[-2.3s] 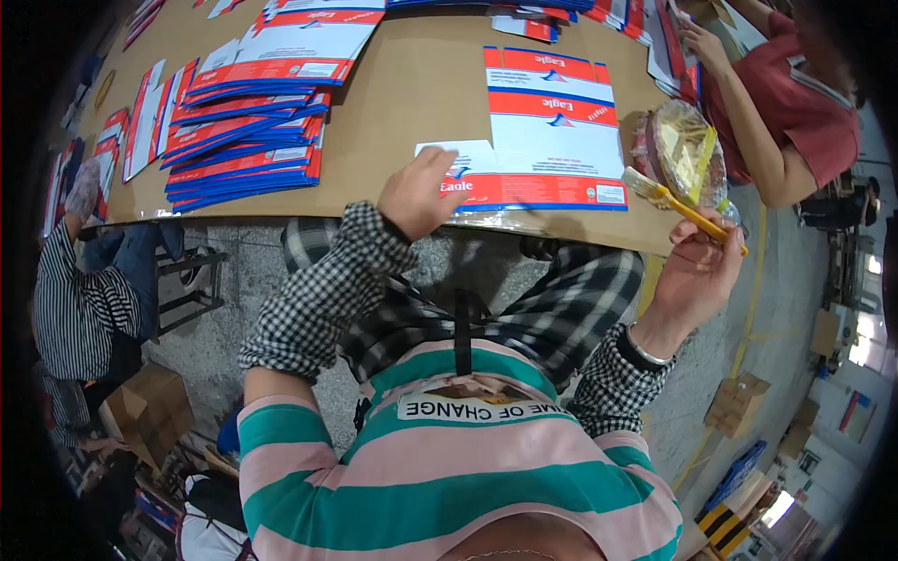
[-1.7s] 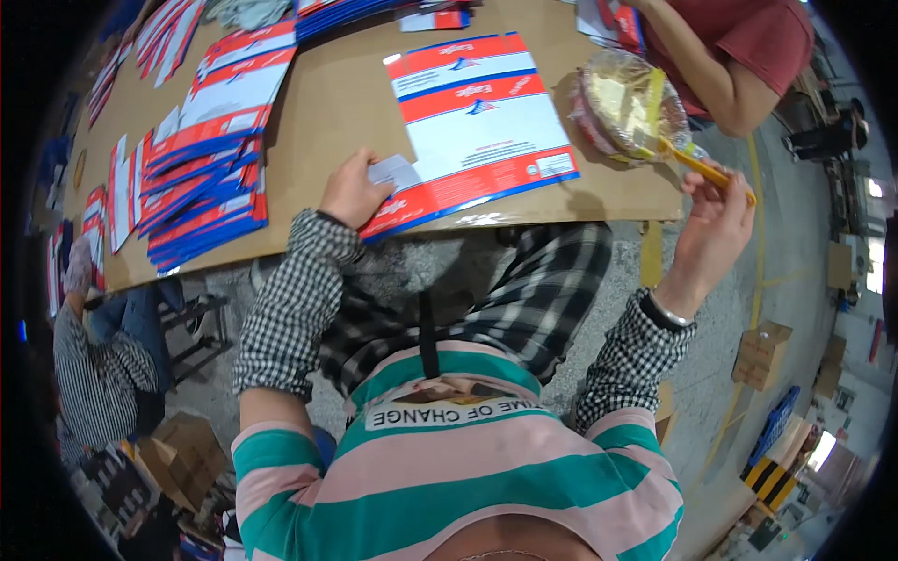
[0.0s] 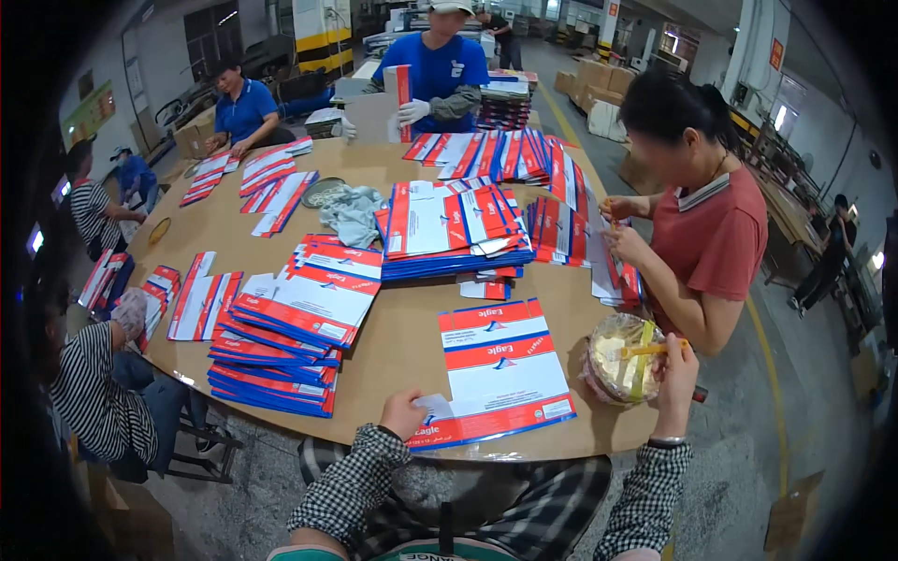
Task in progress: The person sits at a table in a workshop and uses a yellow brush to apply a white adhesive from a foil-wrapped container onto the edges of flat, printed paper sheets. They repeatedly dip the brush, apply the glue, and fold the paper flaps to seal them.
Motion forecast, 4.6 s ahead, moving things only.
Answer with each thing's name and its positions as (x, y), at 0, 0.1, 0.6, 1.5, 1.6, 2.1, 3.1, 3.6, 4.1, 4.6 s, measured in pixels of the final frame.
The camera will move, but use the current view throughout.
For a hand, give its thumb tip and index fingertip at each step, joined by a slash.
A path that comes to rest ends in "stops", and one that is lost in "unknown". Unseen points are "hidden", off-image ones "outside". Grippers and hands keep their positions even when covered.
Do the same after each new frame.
yellow glue brush: (651, 349) (648, 357) (534, 414) (533, 427) (534, 429) (537, 433) (524, 449) (483, 486) (491, 481) (480, 462)
red, white and blue printed carton sheet: (501, 381) (500, 380) (505, 382) (493, 387) (493, 387) (485, 379) (469, 387) (464, 392) (452, 403) (453, 386)
left hand: (422, 411)/(422, 401) (421, 409)/(420, 400) (428, 414)/(433, 408) (420, 421)/(428, 414) (420, 421)/(428, 415) (413, 414)/(418, 412) (407, 427)/(408, 429) (379, 420)/(388, 422) (367, 428)/(377, 431) (370, 438)/(381, 440)
right hand: (671, 335)/(662, 344) (675, 342)/(664, 347) (561, 399)/(550, 405) (564, 404)/(551, 410) (565, 405)/(552, 410) (571, 406)/(557, 412) (555, 412)/(537, 422) (512, 440)/(471, 451) (518, 434)/(474, 442) (518, 416)/(475, 419)

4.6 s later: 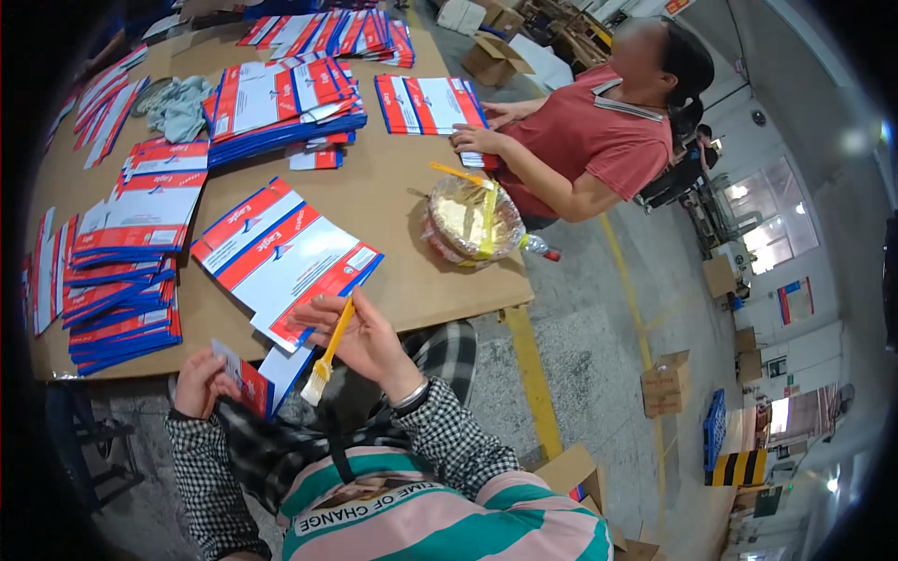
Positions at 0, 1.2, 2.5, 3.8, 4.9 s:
yellow glue brush: (331, 351) (370, 308) (359, 282) (326, 279) (296, 302)
red, white and blue printed carton sheet: (285, 269) (298, 228) (340, 188) (359, 208) (384, 236)
left hand: (217, 357)/(229, 356) (327, 265)/(312, 255) (308, 246)/(297, 238) (269, 285)/(274, 270) (284, 284)/(289, 275)
right hand: (360, 289)/(313, 300) (405, 243)/(353, 240) (406, 222)/(361, 214) (348, 234)/(323, 247) (284, 273)/(287, 279)

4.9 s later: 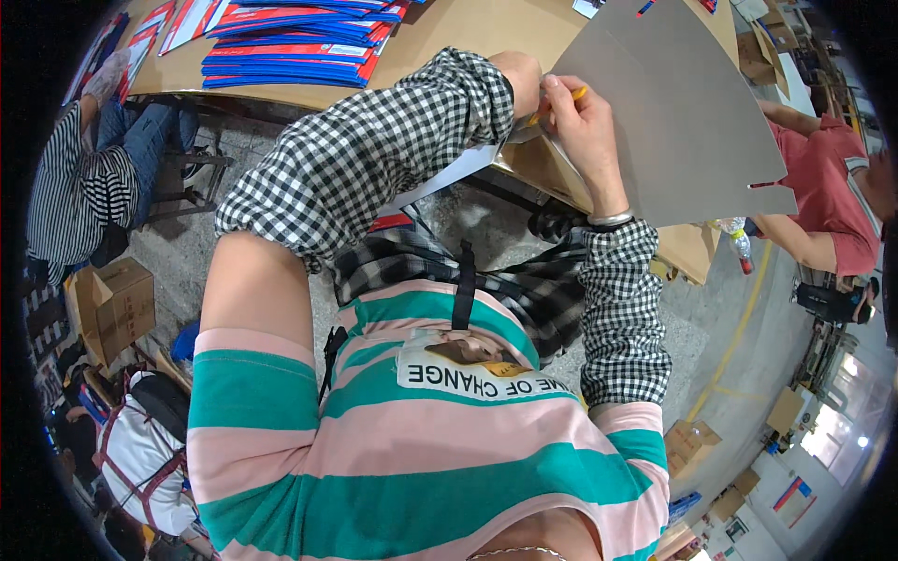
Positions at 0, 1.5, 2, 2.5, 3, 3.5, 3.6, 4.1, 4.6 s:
yellow glue brush: (540, 115) (647, 150) (787, 252) (717, 201) (704, 198) (672, 199) (659, 197) (582, 206) (511, 231)
red, white and blue printed carton sheet: (648, 123) (640, 101) (455, 97) (529, 60) (528, 67) (563, 105) (563, 146) (585, 173) (596, 178)
left hand: (522, 95)/(528, 92) (518, 94)/(518, 82) (501, 74)/(492, 62) (482, 74)/(466, 65) (470, 106)/(452, 125) (444, 208)/(462, 183) (440, 237)/(470, 208) (445, 253)/(464, 253) (452, 252)/(464, 258)
right hand: (551, 81)/(542, 90) (769, 153)/(695, 114) (835, 323)/(834, 262) (782, 249)/(761, 208) (770, 244)/(747, 205) (749, 233)/(720, 198) (740, 223)/(710, 188) (637, 180)/(596, 171) (503, 214)/(511, 213)

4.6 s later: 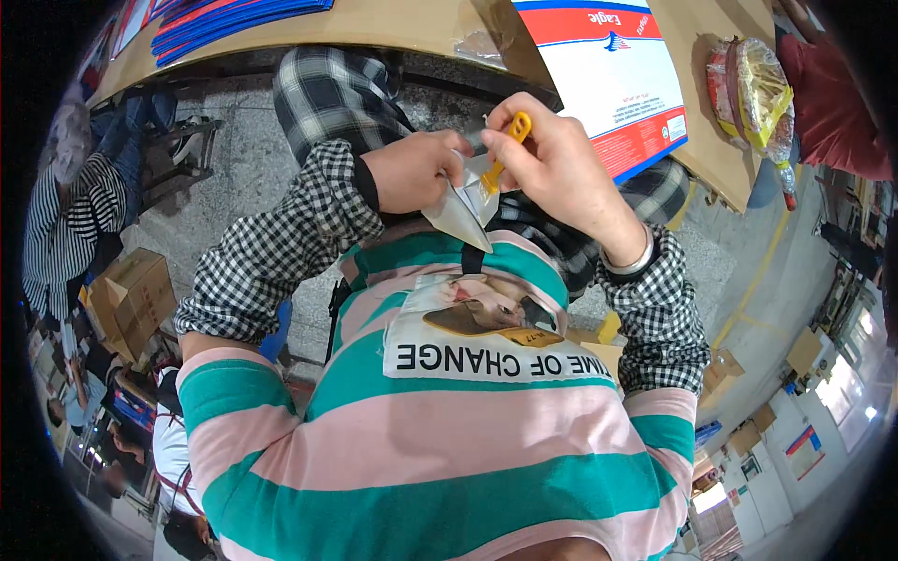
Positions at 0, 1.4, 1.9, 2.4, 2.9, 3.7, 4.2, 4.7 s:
yellow glue brush: (502, 157) (501, 174) (501, 166) (509, 168) (736, 148) (796, 202) (789, 171) (635, 89)
red, white and blue printed carton sheet: (612, 87) (628, 104) (631, 100) (636, 101) (603, 76) outside outside outside
left hand: (439, 183)/(455, 187) (443, 179)/(462, 188) (446, 182)/(463, 188) (455, 184)/(464, 189) (439, 173)/(469, 149) (467, 29)/(491, 50) (500, 34)/(513, 36) (502, 43)/(511, 37)
right hand: (489, 137)/(501, 134) (497, 168)/(488, 154) (497, 164)/(486, 153) (507, 163)/(494, 150) (820, 183)/(799, 140) (839, 256)/(834, 227) (832, 239)/(830, 189) (707, 111)/(652, 71)

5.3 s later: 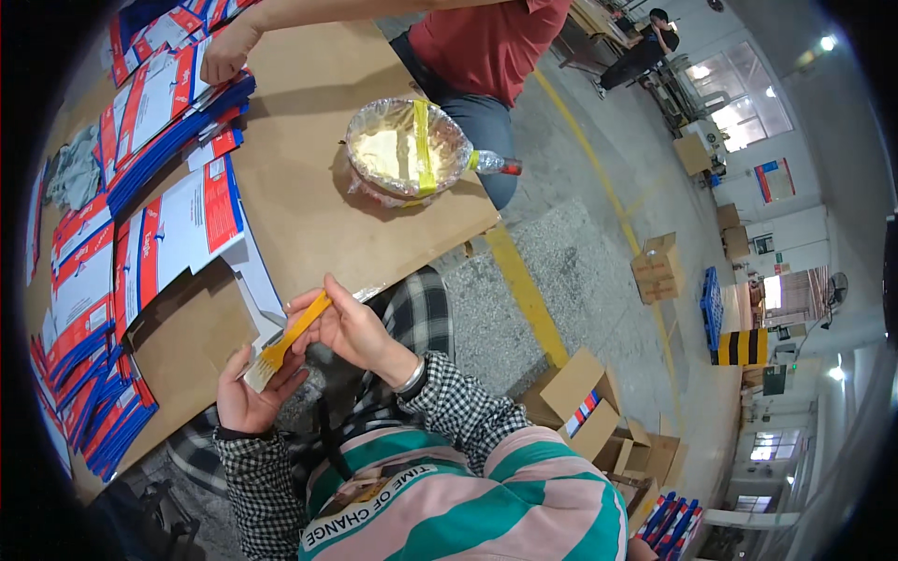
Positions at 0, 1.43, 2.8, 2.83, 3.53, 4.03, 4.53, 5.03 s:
yellow glue brush: (289, 338) (405, 131) (318, 323) (319, 321) (324, 312) (332, 308) (322, 322) (315, 338)
red, white and blue printed carton sheet: (180, 238) (182, 220) (229, 295) (229, 294) (233, 288) (228, 284) (230, 279) (225, 273)
left hand: (249, 355)/(275, 340) (239, 378)/(236, 349) (247, 360)/(245, 339) (248, 359)/(245, 338) (250, 353)/(247, 336) (252, 350)/(249, 326) stops
right hand: (332, 278)/(287, 309) (413, 109)/(412, 114) (329, 299)/(321, 293) (330, 298)/(322, 292) (335, 290)/(327, 285) (343, 283)/(335, 278) (330, 304)/(322, 298) (325, 322)/(316, 313)

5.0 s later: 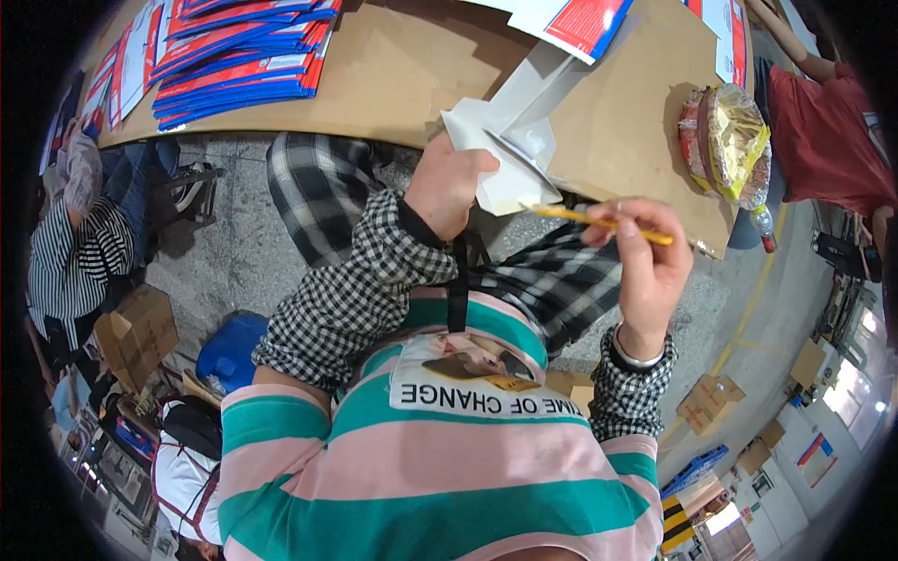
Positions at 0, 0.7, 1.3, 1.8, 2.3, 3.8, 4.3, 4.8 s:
yellow glue brush: (596, 222) (627, 218) (602, 200) (621, 199) (586, 226) (600, 211) (613, 217) (614, 226)
red, white and blue printed carton sheet: (544, 67) outside outside (511, 43) (515, 103) (515, 109) (515, 112) (516, 117)
left hand: (494, 160)/(513, 131) (513, 176)/(527, 156) (512, 144)/(521, 125) (495, 148)/(508, 139) (495, 146)/(502, 131) (493, 151)/(502, 138) (484, 173)/(501, 149) (491, 162)/(496, 143)
right hand: (623, 223)/(621, 205) (659, 216)/(656, 207) (653, 187)/(646, 182) (664, 197)/(663, 176) (607, 227)/(603, 214) (620, 221)/(614, 205) (637, 216)/(632, 201) (639, 226)/(634, 211)

